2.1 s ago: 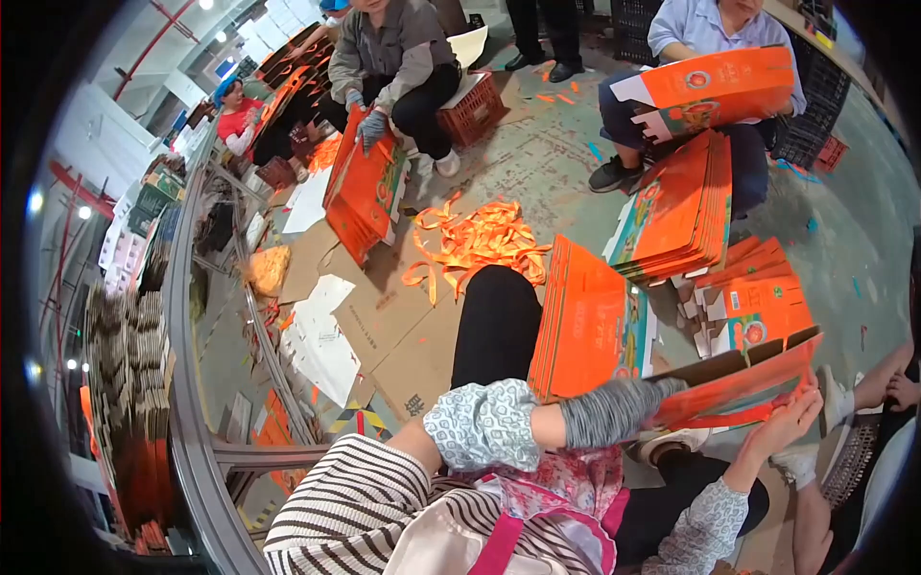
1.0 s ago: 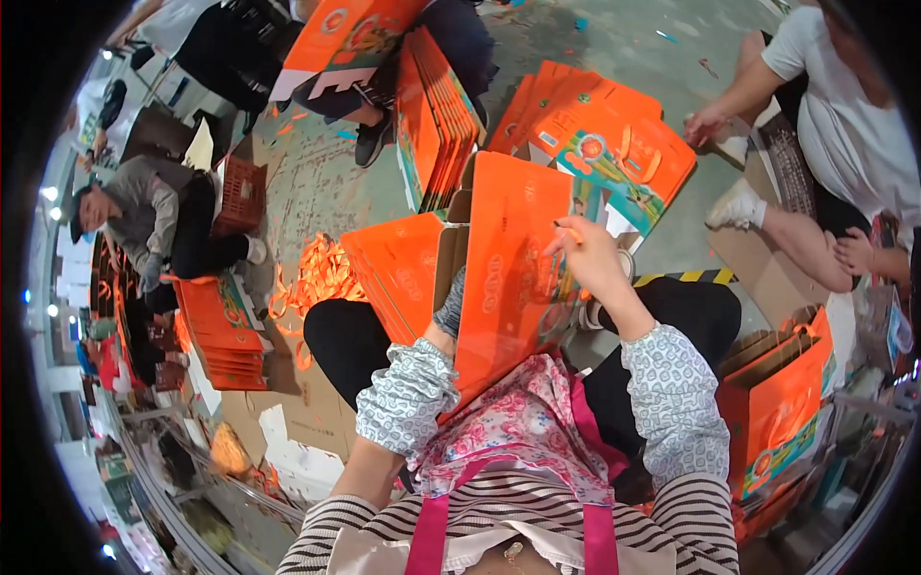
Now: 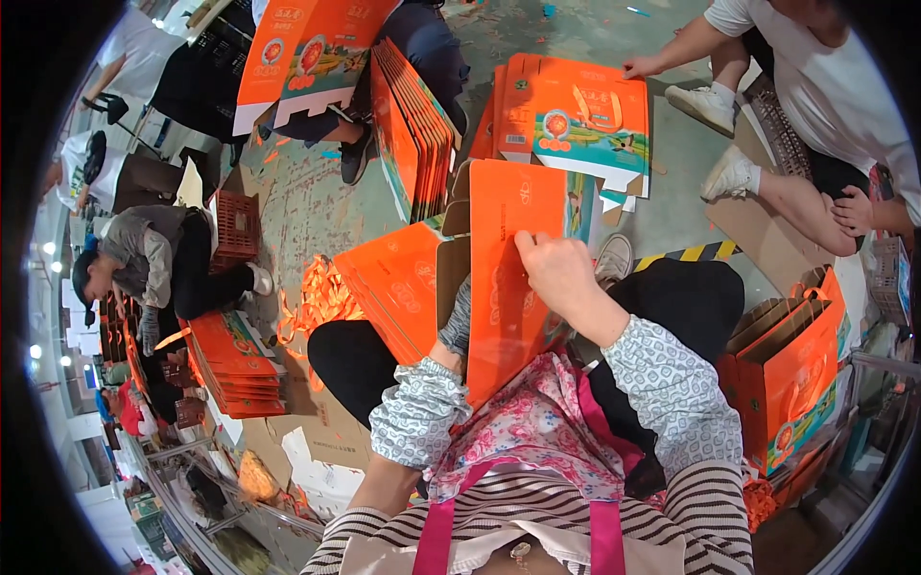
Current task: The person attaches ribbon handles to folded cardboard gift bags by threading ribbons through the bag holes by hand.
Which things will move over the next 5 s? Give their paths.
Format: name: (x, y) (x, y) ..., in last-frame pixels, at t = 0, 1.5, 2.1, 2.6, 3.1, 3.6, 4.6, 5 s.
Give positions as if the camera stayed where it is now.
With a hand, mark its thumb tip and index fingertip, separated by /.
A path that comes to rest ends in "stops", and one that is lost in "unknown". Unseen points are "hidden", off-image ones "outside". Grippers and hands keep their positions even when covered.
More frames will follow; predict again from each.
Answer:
orange cardboard gift bag: (511, 273) (516, 272) (512, 276) (506, 275) (509, 268) (497, 265) stops
orange ribbon: (530, 295) (541, 255) (543, 261) (543, 268) (621, 191) (595, 229) (534, 258) (530, 264)
left hand: (490, 266)/(515, 261) (523, 252)/(528, 245) (515, 246)/(525, 238) (506, 254)/(506, 244) (485, 260)/(487, 254) (473, 290)/(486, 291) (479, 296)/(490, 295) (480, 300)/(489, 300)
right hand: (537, 256)/(534, 250) (540, 245)/(540, 236) (538, 248)/(540, 240) (530, 247)/(530, 236) (698, 168)/(686, 147) (673, 167)/(664, 162) (517, 306)/(517, 304) (509, 313)/(511, 311)

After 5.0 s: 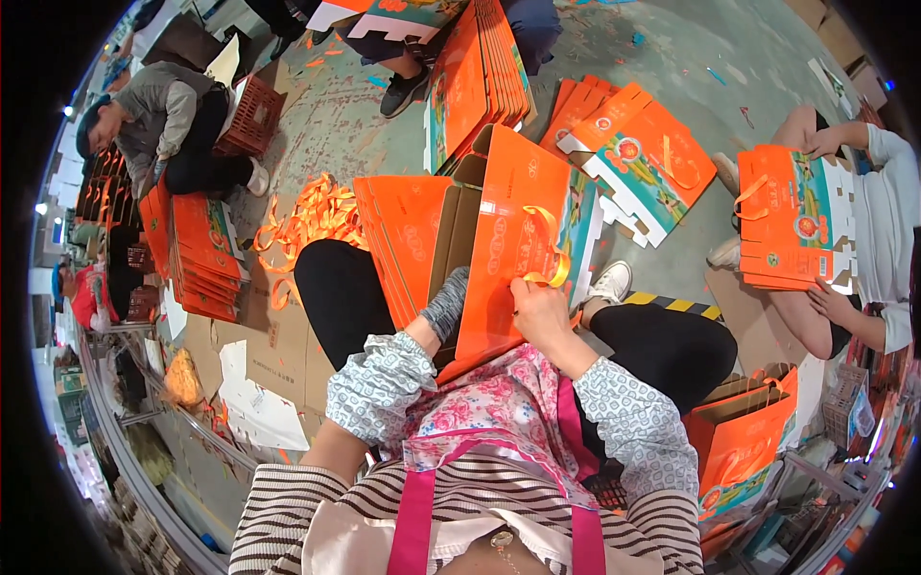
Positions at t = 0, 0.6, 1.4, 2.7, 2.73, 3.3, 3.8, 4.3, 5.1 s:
orange cardboard gift bag: (521, 241) (523, 245) (517, 246) (519, 244) (520, 244) (555, 224) (563, 212) (679, 167) (548, 176)
orange ribbon: (555, 256) (559, 260) (557, 255) (553, 258) (555, 258) (583, 233) (580, 208) hidden hidden
orange ribbon: hidden hidden hidden hidden hidden hidden hidden (568, 315) (551, 268)
left hand: (494, 272)/(501, 275) (499, 281)/(503, 283) (497, 285)/(503, 282) (494, 289)/(501, 287) (493, 289)/(501, 287) (484, 251)/(503, 252) (549, 174)/(545, 164) (581, 152)/(613, 134) (547, 215)/(544, 210)
right hand: (518, 295)/(521, 293) (517, 307)/(518, 300) (523, 293)/(524, 291) (517, 300)/(528, 295) (517, 299)/(529, 296) (547, 281)/(553, 292) (643, 225)/(616, 210) (477, 375)/(493, 362) (518, 272)/(532, 284)

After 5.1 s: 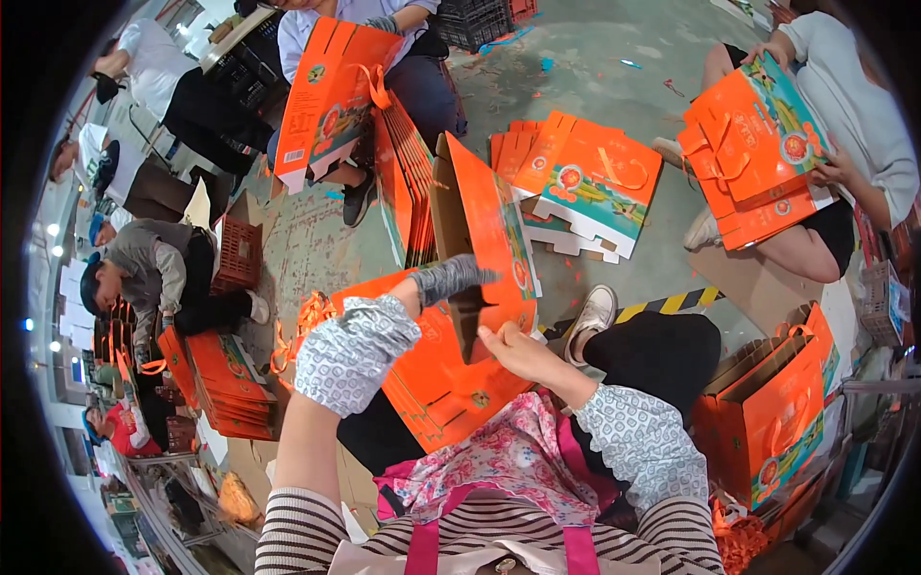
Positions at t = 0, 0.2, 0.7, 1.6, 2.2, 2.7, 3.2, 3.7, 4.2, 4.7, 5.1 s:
orange cardboard gift bag: (486, 244) (499, 246) (532, 322) (515, 300) (514, 299) (519, 302) (526, 306) (515, 310) (509, 295) (520, 302) (517, 297)
orange ribbon: (515, 323) (525, 309) (610, 226) (579, 263) (528, 292) (529, 295) (526, 290) (537, 300) (524, 317) (561, 326) (548, 316)
left hand: (495, 279)/(496, 274) (477, 269)/(473, 269) (477, 403)/(474, 385) (484, 275)/(509, 271) (480, 276)/(501, 270) (484, 286)/(506, 277) (499, 294)/(509, 283) (514, 292)/(525, 280) (517, 279)/(527, 269) (535, 269)/(539, 259) (529, 274)/(530, 269)
right hand: (483, 336)/(506, 341) (511, 305)/(518, 325) (623, 193)/(609, 212) (569, 233)/(569, 247) (534, 279)/(534, 275) (531, 281)/(536, 279) (537, 294)/(535, 283) (536, 295)/(531, 279) (528, 280)/(525, 279) (553, 274)/(550, 270) (553, 279)/(553, 269)

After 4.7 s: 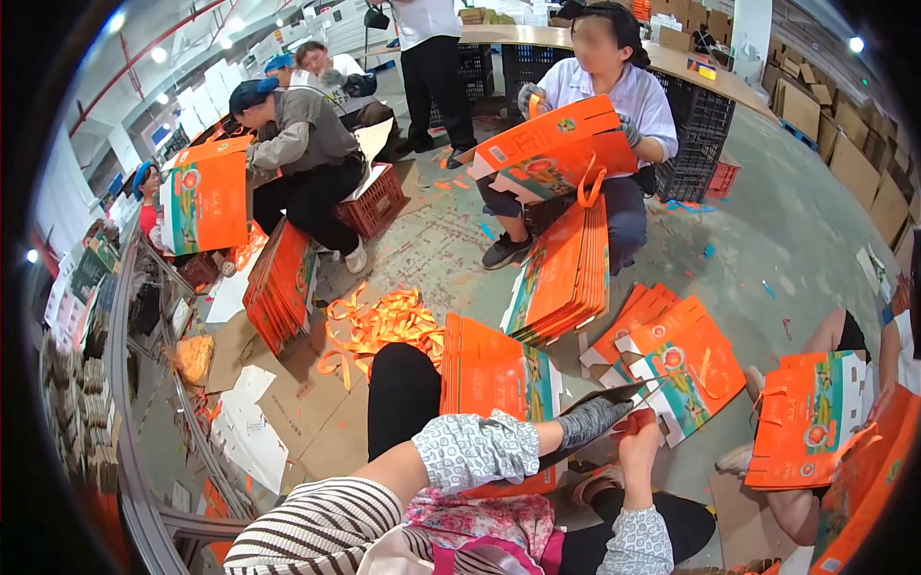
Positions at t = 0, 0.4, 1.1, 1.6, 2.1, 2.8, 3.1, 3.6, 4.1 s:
orange cardboard gift bag: (597, 424) (591, 418) (583, 423) (587, 427) (582, 421) (607, 412) (624, 416) (608, 391) (610, 391)
orange ribbon: (612, 460) (602, 447) (595, 445) (606, 427) (597, 458) (695, 417) (721, 433) (708, 419) (681, 422)
left hand: (630, 408)/(633, 402) (614, 408)/(615, 404) (612, 400)/(616, 402) (606, 419)/(610, 408) (610, 406)/(613, 400) (582, 420)/(582, 410) (559, 412)/(567, 413) (555, 414)/(564, 420) (562, 410)/(571, 418)
right hand: (633, 419)/(633, 414) (626, 422)/(631, 415) (620, 414)/(621, 409) (619, 422)/(619, 407) (624, 419)/(625, 412) (770, 446)/(769, 424) (795, 453)/(804, 427) (790, 461)/(784, 455) (782, 450)/(777, 433)

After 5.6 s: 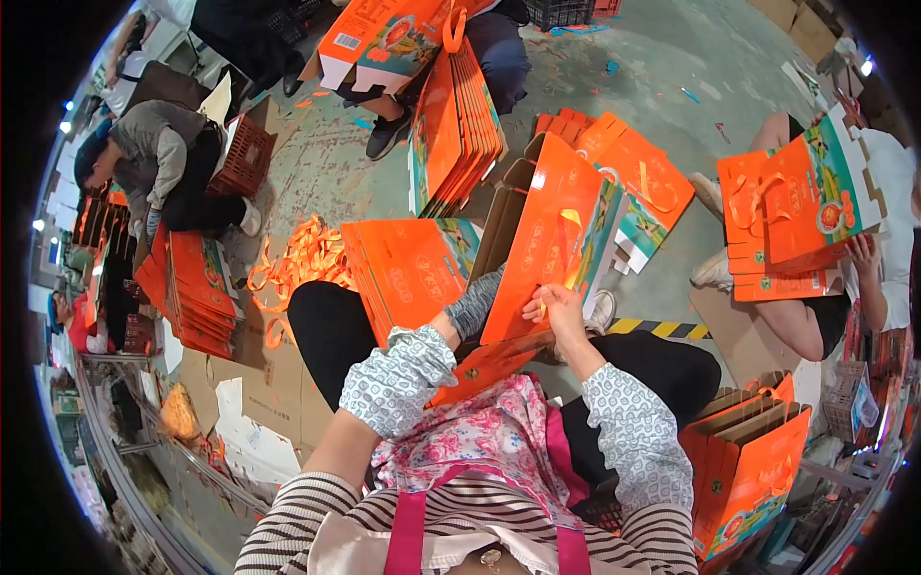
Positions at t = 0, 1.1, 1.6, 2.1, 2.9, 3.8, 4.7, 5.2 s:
orange cardboard gift bag: (554, 241) (546, 242) (557, 245) (550, 248) (551, 247) (545, 274) (532, 279) (516, 272)
orange ribbon: (573, 252) (568, 254) (580, 252) (575, 254) (569, 251) (561, 271) (553, 273) (541, 253)
left hand: (532, 277)/(537, 296) (531, 284)/(539, 294) (526, 282)/(538, 276) (526, 286)/(537, 280) (525, 293)/(529, 293) (516, 308)/(514, 302) (508, 310)/(513, 304) (498, 310)/(506, 301)
right hand: (543, 287)/(533, 296) (541, 287)/(533, 296) (542, 289)/(543, 294) (539, 294)/(542, 301) (544, 295)/(546, 295) (533, 312)/(537, 309) (535, 313)/(537, 317) (526, 308)/(525, 308)

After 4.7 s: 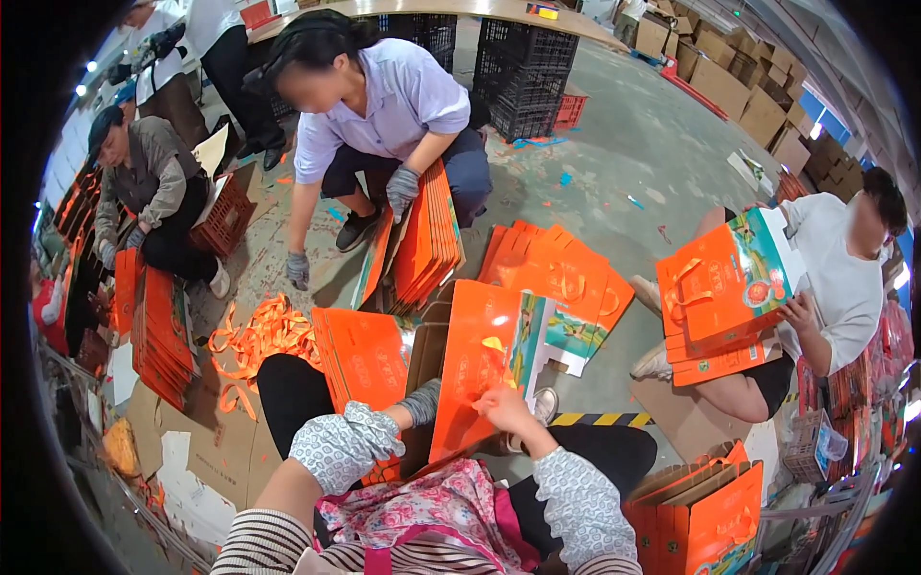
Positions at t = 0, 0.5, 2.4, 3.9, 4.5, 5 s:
orange cardboard gift bag: (482, 367) (468, 361) (572, 299) stops
orange ribbon: (501, 367) (490, 348) hidden (527, 305) hidden hidden
left hand: (459, 399)/(463, 394) (451, 394)/(458, 388) (453, 479)/(469, 460) (418, 458)/(421, 450) (272, 375)/(272, 365) (290, 373)/(288, 360)
right hand: (484, 402)/(485, 405) (476, 395)/(474, 396) (435, 447)/(413, 427) (479, 433)/(478, 406) (346, 448)/(329, 407) (315, 463)/(302, 431)

